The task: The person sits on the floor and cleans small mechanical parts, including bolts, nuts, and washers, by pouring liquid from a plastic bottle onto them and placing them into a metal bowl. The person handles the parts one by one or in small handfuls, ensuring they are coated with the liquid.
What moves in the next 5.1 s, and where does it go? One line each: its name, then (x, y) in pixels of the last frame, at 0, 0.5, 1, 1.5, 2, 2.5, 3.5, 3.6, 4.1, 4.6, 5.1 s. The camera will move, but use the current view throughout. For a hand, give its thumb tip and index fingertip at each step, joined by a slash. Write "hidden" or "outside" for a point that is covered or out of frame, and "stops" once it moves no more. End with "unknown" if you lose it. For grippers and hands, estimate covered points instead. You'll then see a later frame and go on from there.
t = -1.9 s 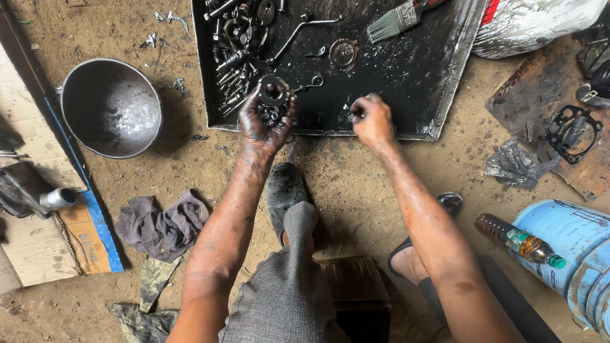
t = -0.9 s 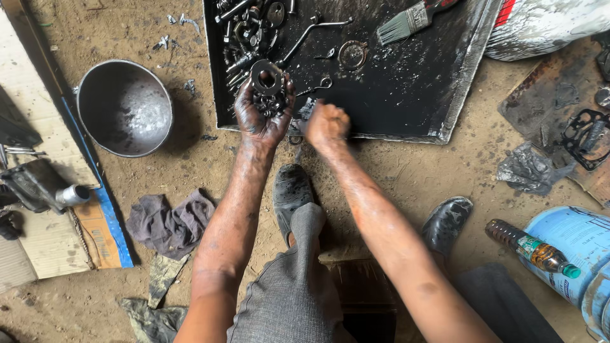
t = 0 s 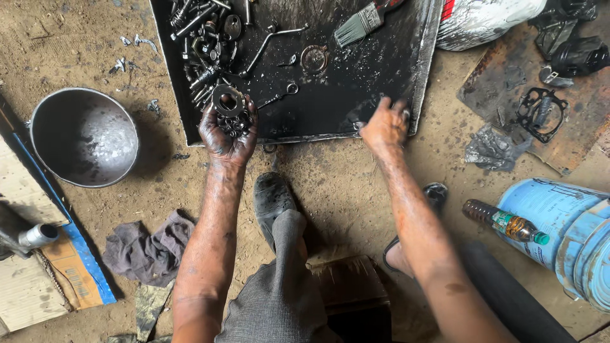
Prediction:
handful of nuts and washers: (231, 111) (234, 112) (236, 111) (259, 114) (271, 113) (271, 109) (294, 109) (295, 109) (290, 109) (239, 115) (224, 113)
small metal clip: (290, 61) (290, 61) (290, 61) (290, 61) (290, 61) (312, 63) hidden hidden hidden hidden hidden
left hand: (215, 100)/(225, 97) (218, 100)/(229, 98) (220, 99)/(232, 95) (245, 102)/(258, 96) (258, 102)/(269, 96) (255, 98)/(267, 90) (278, 98)/(293, 100) (279, 97)/(294, 99) (272, 99)/(289, 93) (221, 103)/(237, 95) (206, 103)/(218, 92)
right hand: (363, 130)/(387, 103) (379, 123)/(381, 115) (306, 127)/(305, 123) (320, 106)/(316, 99) (315, 75)/(313, 64) (320, 82)/(318, 73) (287, 139)/(282, 124) (286, 139)/(282, 125) (284, 141)/(288, 132) (329, 61)/(331, 57) (281, 151)/(271, 136)

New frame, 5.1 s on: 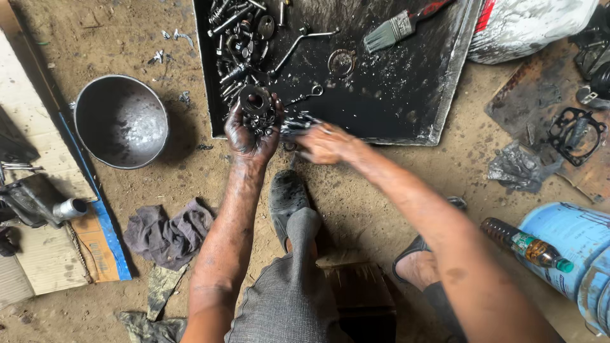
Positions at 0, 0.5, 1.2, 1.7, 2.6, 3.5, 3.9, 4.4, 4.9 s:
handful of nuts and washers: (257, 111) (255, 107) (244, 105) (261, 106) (257, 99) (248, 105) (277, 102) (286, 114) (245, 94)
left hand: (242, 99)/(255, 90) (237, 94)/(248, 89) (224, 95)/(241, 84) (244, 97)/(258, 88) (241, 88)/(255, 74) (228, 94)/(240, 89) (261, 86)/(275, 83) (270, 99)/(284, 94) (213, 79)/(224, 61)
right hand: (306, 152)/(298, 136) (378, 157)/(374, 132) (301, 122)/(299, 117) (353, 127)/(349, 118) (308, 136)/(337, 125) (351, 120)/(363, 99) (376, 153)/(372, 142) (389, 112)/(388, 98) (435, 146)/(432, 122)

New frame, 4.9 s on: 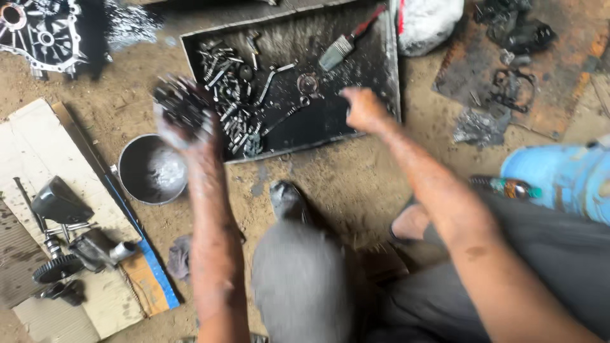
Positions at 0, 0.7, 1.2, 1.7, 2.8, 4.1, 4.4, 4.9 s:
plastic bottle with teal cap: (505, 188) (454, 161) (462, 154) outside (405, 49) (372, 78) (376, 81) (382, 79)
handful of nuts and washers: (183, 105) (243, 99) (284, 95) (298, 98) (309, 91) (305, 75) stops
left hand: (158, 100)/(161, 87) (323, 84)/(339, 71) (267, 82)/(283, 69) (279, 86)/(297, 71) (294, 84)/(307, 65) (288, 74)/(304, 48) (292, 70)/(315, 43) (289, 69)/(312, 43)
right hand: (352, 109)/(342, 93) (465, 151)/(469, 147) (476, 98)/(472, 98) (448, 35)/(467, 1) (387, 91)/(416, 49) (361, 115)/(375, 78) (374, 106)/(381, 71) (373, 118)/(375, 91)

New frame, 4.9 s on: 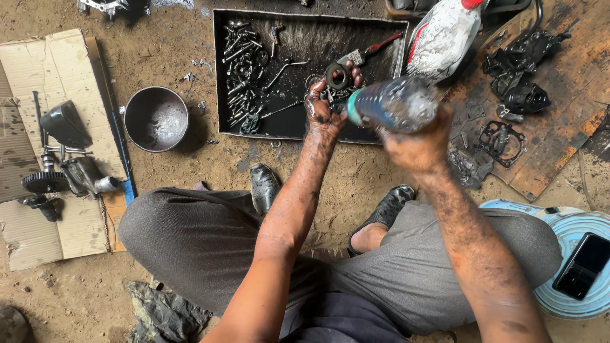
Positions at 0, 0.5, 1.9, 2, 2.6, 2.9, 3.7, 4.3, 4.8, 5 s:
plastic bottle with teal cap: (394, 106) (404, 101) (428, 79) (419, 82) (417, 85) (422, 83) (417, 91) (420, 86) (442, 72) (486, 56)
handful of nuts and washers: (336, 87) (341, 92) (349, 105) (346, 105) (343, 99) (343, 95) (348, 102) (342, 100) (348, 85) (356, 52)
left hand: (323, 78)/(348, 64) (326, 83)/(342, 77) (338, 78)/(351, 85) (335, 76)/(345, 85) (328, 70)/(342, 75) (325, 68)/(336, 76) (340, 78)/(355, 79) (328, 75)/(337, 80) (344, 58)/(348, 68) (352, 18)/(357, 35)
right hand: (375, 132)/(381, 108) (384, 122)/(403, 92) (401, 98)/(433, 75) (392, 104)/(423, 81) (389, 103)/(418, 79) (396, 106)/(426, 79) (433, 100)/(427, 78) (397, 102)/(420, 79) (425, 89)/(450, 63) (501, 68)/(485, 52)

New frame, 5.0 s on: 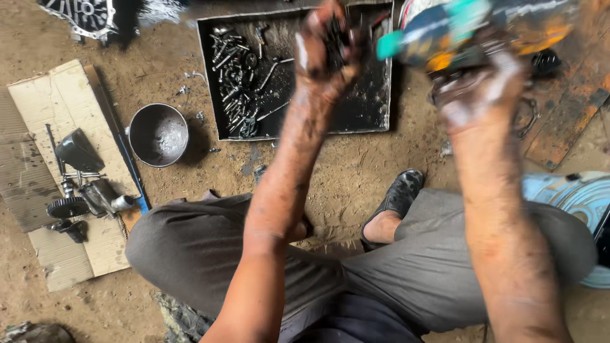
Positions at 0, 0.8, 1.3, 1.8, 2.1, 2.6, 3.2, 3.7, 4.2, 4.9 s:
plastic bottle with teal cap: (477, 29) (448, 76) (430, 102) (417, 96) (420, 98) (419, 99) (425, 83) (415, 78) (434, 78) (426, 80)
handful of nuts and washers: (335, 43) (316, 97) (200, 90) (170, 134) (174, 129) stops
short metal bolt: hidden hidden hidden hidden hidden hidden (263, 91) (343, 83) (336, 78) (340, 77)
left hand: (326, 8)/(334, 25) (315, 79)/(320, 90) (198, 94)/(200, 88) (146, 126)/(157, 137) (128, 135)/(151, 125) (239, 88)/(239, 75) (248, 87)/(256, 83) (332, 57)/(344, 72) (347, 87)/(345, 61) (330, 71)/(338, 55)
right hand: (494, 40)/(476, 23) (470, 69)/(458, 63) (441, 91)/(431, 89) (432, 87)/(419, 86) (433, 86)/(419, 84) (433, 87)/(418, 87) (421, 88)/(417, 84) (385, 93)/(401, 73) (399, 88)/(421, 70) (388, 99)/(414, 77)

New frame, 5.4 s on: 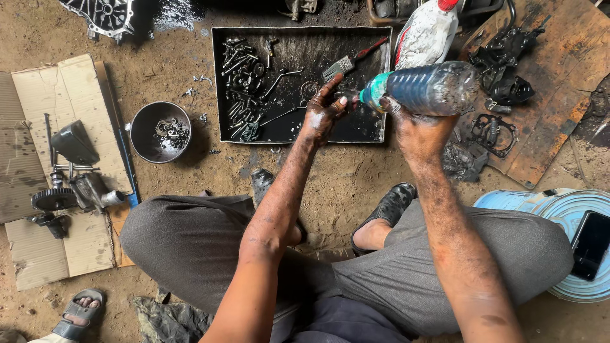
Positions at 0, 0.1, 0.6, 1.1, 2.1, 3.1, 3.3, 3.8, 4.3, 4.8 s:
plastic bottle with teal cap: (420, 91) (417, 91) (425, 87) (413, 90) (395, 101) (398, 102) (401, 98) (424, 116) (419, 117) (385, 112)
short metal bolt: (338, 97) (342, 94) (341, 96) (342, 111) (331, 94) (336, 101) (332, 100) (333, 52) hidden hidden
left hand: (346, 100)/(341, 76) (349, 102)/(345, 80) (352, 105)/(343, 79) (347, 102)/(346, 82) (290, 91)/(328, 77) (328, 92)/(336, 86) (323, 93)/(330, 88) (338, 58)/(348, 49) (271, 104)/(272, 102) (195, 136)/(193, 141)
right hand: (387, 102)/(418, 83) (387, 103)/(422, 83) (390, 100)/(427, 80) (383, 108)/(408, 88) (367, 116)/(386, 94) (371, 114)/(390, 96) (374, 113)/(392, 98) (434, 109)/(421, 104) (426, 111)/(425, 116) (393, 104)/(381, 105)

